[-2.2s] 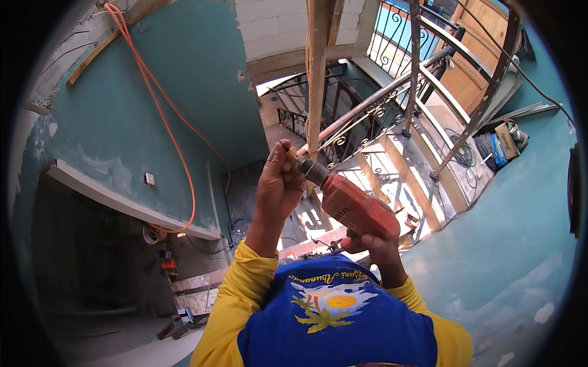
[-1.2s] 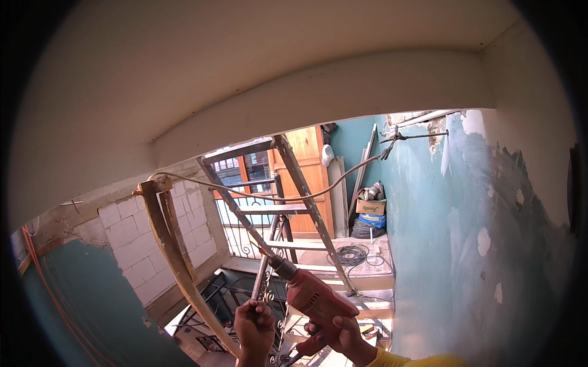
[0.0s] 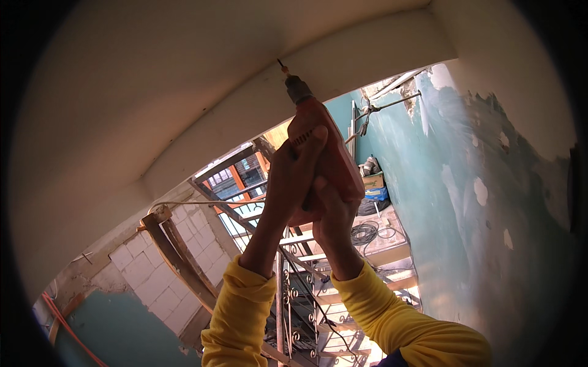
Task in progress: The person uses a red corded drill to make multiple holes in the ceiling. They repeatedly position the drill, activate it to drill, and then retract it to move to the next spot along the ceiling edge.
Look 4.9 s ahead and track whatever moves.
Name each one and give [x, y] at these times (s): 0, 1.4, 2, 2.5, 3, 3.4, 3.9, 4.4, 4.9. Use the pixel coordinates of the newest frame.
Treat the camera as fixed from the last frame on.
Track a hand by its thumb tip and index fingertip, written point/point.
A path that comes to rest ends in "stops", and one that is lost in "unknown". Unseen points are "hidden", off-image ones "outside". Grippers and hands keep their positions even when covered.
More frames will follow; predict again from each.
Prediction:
red corded drill: [323, 149] [315, 145] [314, 138] [312, 139] [315, 139] [337, 229] [312, 239] [244, 191] [239, 179]
left hand: [319, 131]/[316, 147] [313, 128]/[306, 141] [306, 118]/[305, 133] [309, 117]/[297, 129] [290, 121]/[296, 139] [260, 186]/[271, 175] [238, 197]/[261, 198] [231, 155]/[231, 172] [228, 143]/[226, 156]
right hand: [318, 180]/[333, 152] [310, 174]/[320, 149] [306, 167]/[315, 141] [305, 165]/[309, 142] [313, 166]/[314, 149] [344, 257]/[341, 235] [312, 264]/[314, 237] [234, 212]/[243, 188] [231, 196]/[236, 180]

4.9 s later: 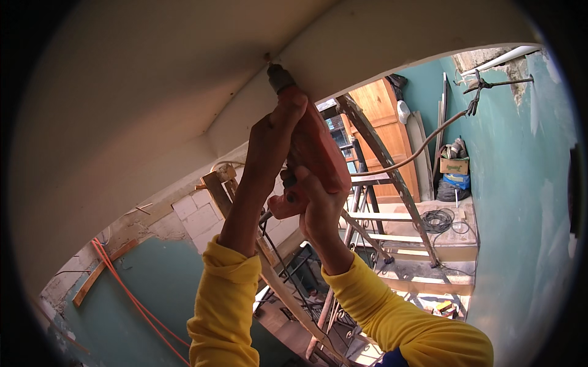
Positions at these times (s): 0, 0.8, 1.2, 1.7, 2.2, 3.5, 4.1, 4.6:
red corded drill: [314, 147] [308, 143] [308, 140] [312, 145] [380, 211] [340, 356] [344, 356] [355, 323]
left hand: [301, 98]/[301, 115] [298, 95]/[301, 116] [295, 93]/[301, 109] [296, 97]/[296, 128] [212, 75]/[262, 67] [275, 290]/[282, 281] [282, 292]/[288, 288] [280, 283]/[289, 277]
right hand: [301, 168]/[311, 147] [293, 169]/[299, 149] [292, 165]/[302, 146] [294, 173]/[305, 152] [373, 248]/[385, 214] outside/[352, 346] outside/[358, 345] [352, 355]/[361, 322]

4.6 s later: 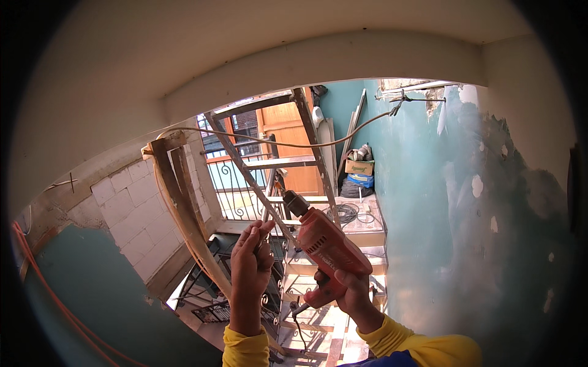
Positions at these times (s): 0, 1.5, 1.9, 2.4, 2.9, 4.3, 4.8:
red corded drill: [329, 248] [289, 107] [285, 106] [283, 106] [283, 106] [285, 113] [288, 138]
left hand: [253, 229]/[259, 224] [287, 77]/[273, 99] [262, 27]/[259, 53] [262, 23]/[259, 52] [260, 23]/[261, 50] [261, 26]/[257, 52] [272, 63]/[273, 71]
right hand: [339, 272]/[330, 250] [280, 123]/[281, 111] [277, 123]/[282, 111] [273, 130]/[279, 112] [274, 125]/[279, 111] [277, 134]/[280, 120] [280, 162]/[283, 146]

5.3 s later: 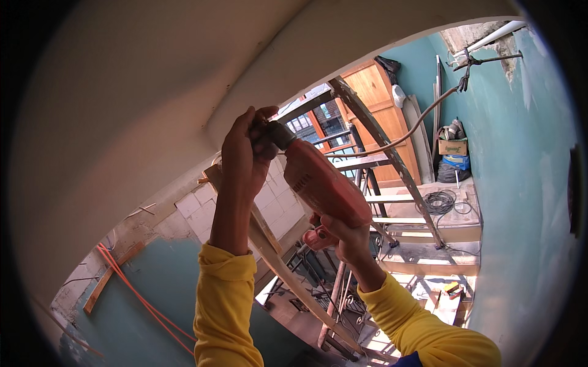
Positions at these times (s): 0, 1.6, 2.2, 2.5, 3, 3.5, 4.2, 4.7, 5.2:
red corded drill: [323, 186] [338, 227] [307, 163] [300, 146] [301, 142] [300, 142] [291, 139] [286, 136] [353, 276]
small black screw: hidden hidden [263, 78] [255, 60] [256, 56] stops
left hand: [253, 109]/[273, 110] [269, 139]/[281, 143] [264, 107]/[280, 129] [291, 102]/[283, 123] [295, 97]/[284, 118] [292, 102]/[273, 115] [287, 92]/[232, 89] [277, 82]/[225, 90] [281, 322]/[284, 317]
right hand: [322, 218]/[327, 190] [342, 260]/[348, 226] [298, 200]/[316, 168] [281, 175]/[300, 148] [283, 172]/[300, 143] [282, 170]/[297, 142] [276, 164]/[287, 145] [275, 174]/[296, 143] [350, 301]/[358, 273]

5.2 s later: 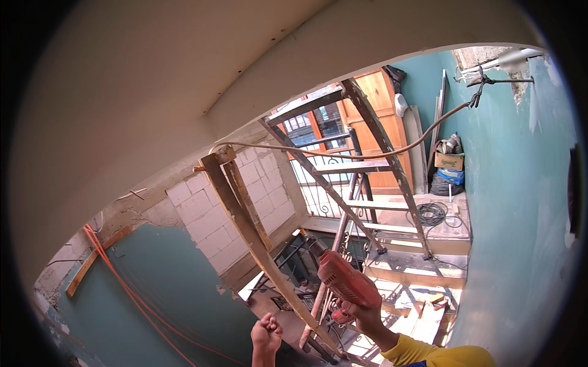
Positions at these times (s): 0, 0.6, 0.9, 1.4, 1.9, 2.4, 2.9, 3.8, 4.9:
red corded drill: [347, 280] [357, 341] [357, 351] [351, 357] outside outside outside [520, 246] [549, 113]
left hand: [267, 321]/[270, 315] outside/[327, 365] outside [316, 366]/[320, 362] [291, 340]/[297, 335] [276, 333]/[283, 324] [282, 334]/[287, 324] [329, 283]/[341, 285] unknown
right hand: [342, 305]/[352, 276] [354, 361]/[365, 336] outside/[364, 348] outside/[360, 353] outside/[347, 365] outside/[351, 365] outside [505, 294]/[516, 245] [558, 141]/[539, 109]

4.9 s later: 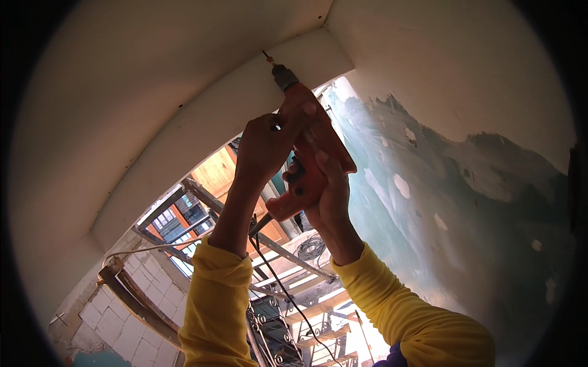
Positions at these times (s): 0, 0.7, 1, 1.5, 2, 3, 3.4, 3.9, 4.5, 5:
red corded drill: [314, 138] [308, 138] [306, 134] [306, 134] [304, 128] [339, 305] outside outside outside outside
left hand: [311, 112]/[291, 136] [304, 109]/[285, 139] [297, 105]/[283, 137] [301, 103]/[281, 136] [297, 97]/[280, 129] outside outside outside outside outside
right hand: [323, 153]/[307, 140] [315, 152]/[302, 141] [310, 150]/[300, 137] [313, 146]/[299, 135] [310, 139]/[297, 129] [355, 322]/[341, 303] outside outside outside outside

